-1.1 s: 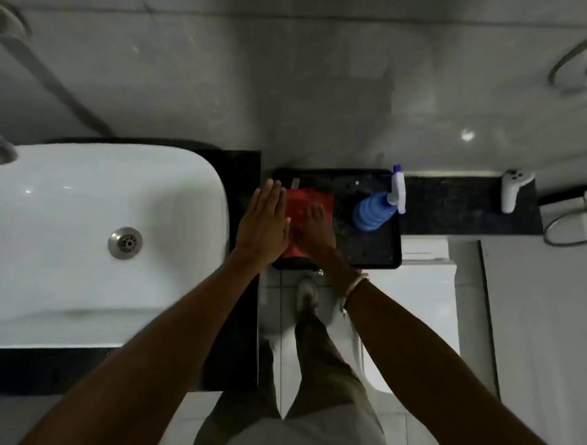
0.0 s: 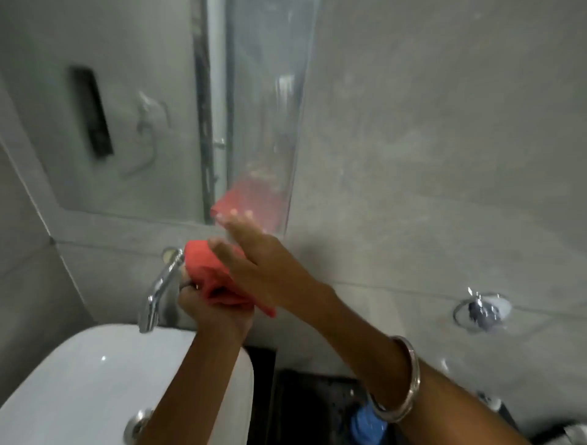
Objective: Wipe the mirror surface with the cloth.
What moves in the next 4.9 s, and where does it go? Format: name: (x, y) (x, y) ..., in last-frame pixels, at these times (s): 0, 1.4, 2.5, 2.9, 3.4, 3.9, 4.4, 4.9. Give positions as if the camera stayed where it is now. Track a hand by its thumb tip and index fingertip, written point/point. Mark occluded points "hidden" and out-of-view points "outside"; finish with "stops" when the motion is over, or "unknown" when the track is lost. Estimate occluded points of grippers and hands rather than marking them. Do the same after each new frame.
red cloth: (220, 273) outside (269, 110) (263, 218) outside outside outside (31, 63)
left hand: (197, 261)/(224, 244) outside (310, 127)/(300, 78) (293, 234)/(290, 202) outside outside outside (52, 48)/(7, 10)
right hand: (215, 243)/(218, 220) outside (335, 67)/(358, 16) (331, 89)/(355, 40) outside outside outside outside

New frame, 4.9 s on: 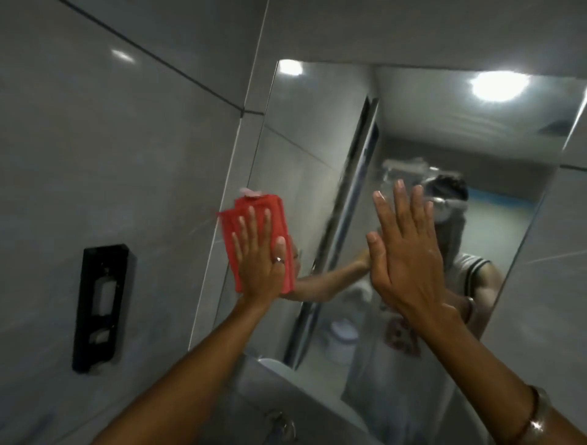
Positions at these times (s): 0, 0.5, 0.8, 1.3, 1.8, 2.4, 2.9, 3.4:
red cloth: (258, 242) (246, 330) (328, 367) (422, 378) (431, 257) (417, 118) (500, 202) outside
left hand: (275, 236)/(260, 212) (262, 326)/(243, 305) (357, 368)/(337, 334) (450, 414)/(474, 378) (474, 271)/(466, 227) (474, 96)/(430, 64) (544, 235)/(560, 164) outside/(453, 400)
right hand: (371, 231)/(383, 192) (368, 315)/(373, 275) (434, 348)/(439, 304) (522, 360)/(526, 312) (554, 287)/(561, 243) outside outside outside

